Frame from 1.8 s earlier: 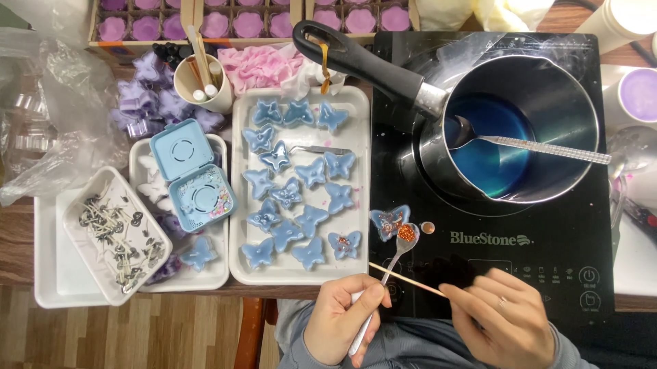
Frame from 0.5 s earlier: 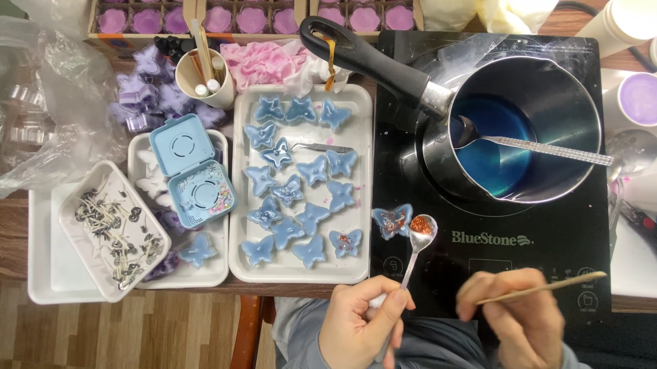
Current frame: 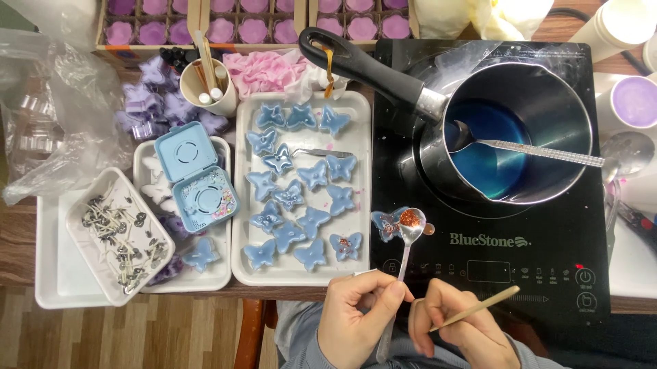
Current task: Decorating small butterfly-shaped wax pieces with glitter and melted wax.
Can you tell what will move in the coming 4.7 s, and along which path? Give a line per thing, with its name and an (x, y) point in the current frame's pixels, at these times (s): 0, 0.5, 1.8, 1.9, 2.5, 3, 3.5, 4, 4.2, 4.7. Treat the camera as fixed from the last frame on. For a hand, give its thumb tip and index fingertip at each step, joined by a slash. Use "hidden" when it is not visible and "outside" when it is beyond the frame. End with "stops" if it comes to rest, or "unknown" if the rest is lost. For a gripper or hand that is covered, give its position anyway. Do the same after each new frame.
long metal spoon with glitter: (400, 279) (395, 271) (425, 259) (423, 259) (382, 259) (364, 255) (375, 241) (382, 234) stops
wooden craft stick: (474, 309) (443, 291) (489, 294) (489, 293) (449, 286) (430, 280) (443, 270) (453, 270) stops
blue wax butterfly: (388, 224) (388, 224) (392, 223) (388, 221) (296, 227) (270, 201) (292, 148) (309, 141) (310, 141) (315, 137)
left hand: (398, 286)/(405, 299) (399, 281)/(407, 288) (391, 244)/(374, 191) (387, 239)/(366, 192) (302, 246)/(267, 215) (279, 218)/(244, 189) (299, 161)/(276, 132) (311, 155)/(292, 126) (311, 155)/(297, 128) (311, 148)/(298, 125)
right hand: (447, 331)/(448, 322) (428, 334)/(420, 317) (428, 304)/(465, 307) (428, 303)/(464, 307) (393, 301)/(425, 300) (375, 295)/(407, 294) (382, 281)/(417, 283) (387, 275)/(422, 278) stops

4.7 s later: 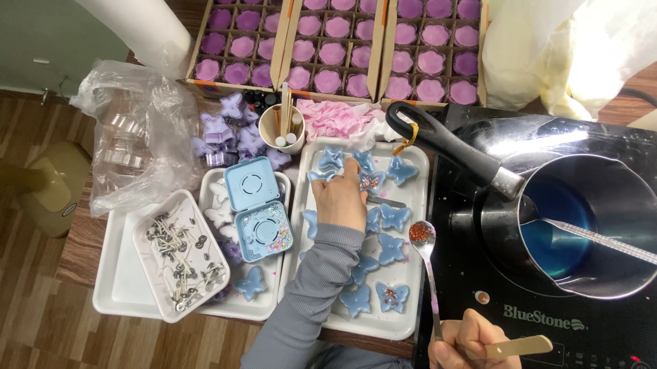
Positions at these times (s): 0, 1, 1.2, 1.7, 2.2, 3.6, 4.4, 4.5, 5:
long metal spoon with glitter: (432, 291) (432, 294) (431, 294) (433, 297) (479, 308) (478, 342) (475, 355) stops
wooden craft stick: (509, 348) (511, 350) (510, 350) (515, 353) outside outside (539, 355) (542, 345) (502, 335)
blue wax butterfly: (373, 218) (373, 218) (373, 220) (373, 221) (436, 273) (448, 284) stops
left hand: (365, 192)/(356, 170) (359, 240)/(367, 209) (364, 239)/(365, 205) (368, 238)/(366, 203) (430, 296)/(440, 243) outside/(471, 366) outside stops
right hand: (433, 335)/(473, 350) (436, 339)/(472, 352) (435, 339)/(472, 353) (437, 342)/(478, 358) (482, 358)/outside outside (526, 351)/outside (556, 356)/outside (517, 346)/(517, 340)

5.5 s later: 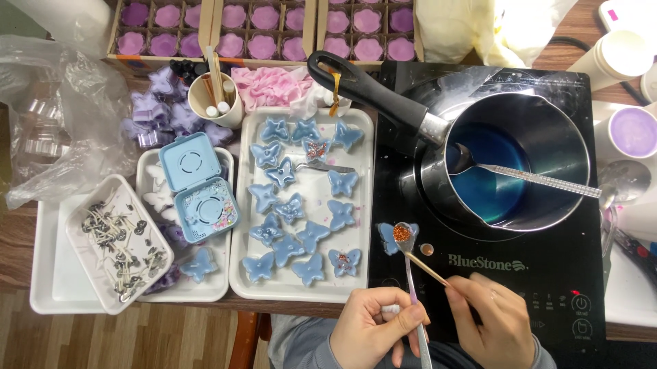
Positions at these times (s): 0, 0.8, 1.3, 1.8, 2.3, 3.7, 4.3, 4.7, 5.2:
wooden craft stick: (439, 278) (444, 282) (446, 286) (449, 287) (453, 291) (441, 286) (437, 293) (439, 296) (436, 298)
left hand: (419, 309)/(424, 322) (423, 316)/(426, 331) (423, 317)/(426, 332) (428, 320)/(430, 335) (430, 322)/(432, 335) (422, 312)/(422, 326) (419, 311)/(420, 323) (421, 317)/(422, 329) (421, 322)/(420, 335)
right hand: (449, 285)/(450, 281) (458, 287)/(457, 285) (459, 290)/(458, 290) (460, 291)/(461, 287) (465, 294)/(465, 293) (453, 292)/(453, 288) (453, 298)/(451, 294) (455, 301)/(453, 302) (451, 302)/(452, 300)

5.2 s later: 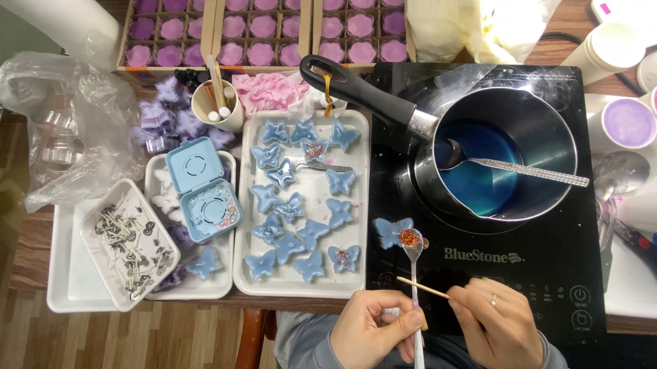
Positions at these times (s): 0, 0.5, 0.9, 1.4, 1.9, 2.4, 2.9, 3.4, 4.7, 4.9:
left hand: (420, 316)/(420, 329) (421, 319)/(421, 334) (417, 318)/(418, 333) (411, 317)/(412, 329) (408, 304)/(411, 315) (410, 305)/(413, 315) (413, 312)/(417, 322) (416, 316)/(419, 327) (424, 322)/(427, 335) (426, 322)/(427, 336)
right hand: (451, 296)/(452, 294) (456, 297)/(456, 295) (452, 297)/(452, 295) (448, 300)/(449, 296) (442, 295)/(441, 290) (450, 292)/(448, 290) (453, 295)/(452, 291) (453, 300)/(454, 297) (461, 304)/(463, 299) (463, 303)/(464, 297)

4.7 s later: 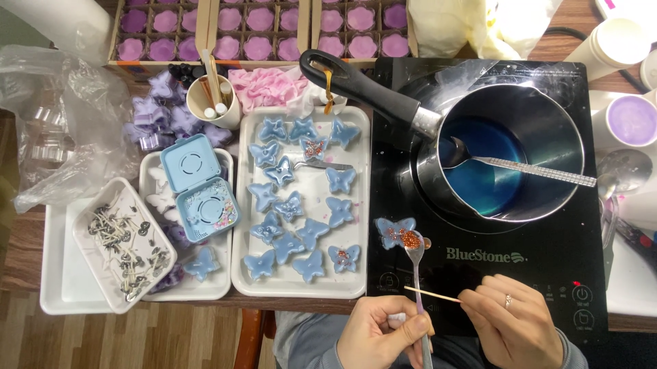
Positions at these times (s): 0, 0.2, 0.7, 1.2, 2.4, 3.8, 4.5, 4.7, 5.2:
long metal spoon with glitter: (418, 297) (420, 297) (423, 296) (420, 299) (388, 285) stops
wooden craft stick: (446, 297) (447, 297) (450, 297) (448, 302) (447, 258) (441, 240) (442, 237) stops
left hand: (425, 320)/(427, 333) (427, 320)/(428, 334) (426, 319)/(428, 333) (426, 322)/(426, 336) (394, 305)/(391, 317) stops
right hand: (462, 302)/(464, 296) (464, 301)/(465, 295) (466, 300)/(469, 296) (466, 306)/(468, 300) (460, 264)/(462, 254) (448, 253)/(446, 237) (449, 250)/(447, 236) stops

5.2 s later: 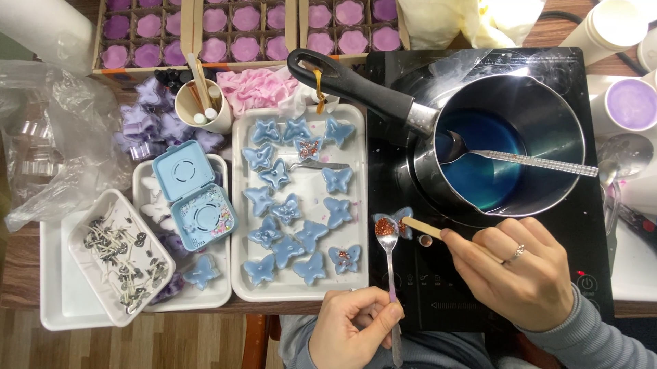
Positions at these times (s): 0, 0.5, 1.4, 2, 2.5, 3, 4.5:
long metal spoon with glitter: (392, 287) (392, 287) (390, 285) (393, 277) (415, 267) (427, 265) (462, 238)
wooden craft stick: (443, 236) (442, 235) (443, 235) (446, 241) (435, 281) (470, 316) (457, 277)
left hand: (398, 306)/(397, 318) (398, 306)/(397, 320) (397, 305)/(397, 316) (400, 300)/(402, 309) (430, 287)/(435, 290) (441, 290)/(443, 298) (394, 251)/(378, 206)
right hand: (452, 249)/(449, 236) (450, 249)/(445, 234) (452, 248)/(449, 234) (470, 262)/(458, 252) (446, 304)/(447, 310) (451, 312)/(450, 326) (492, 283)/(487, 299)

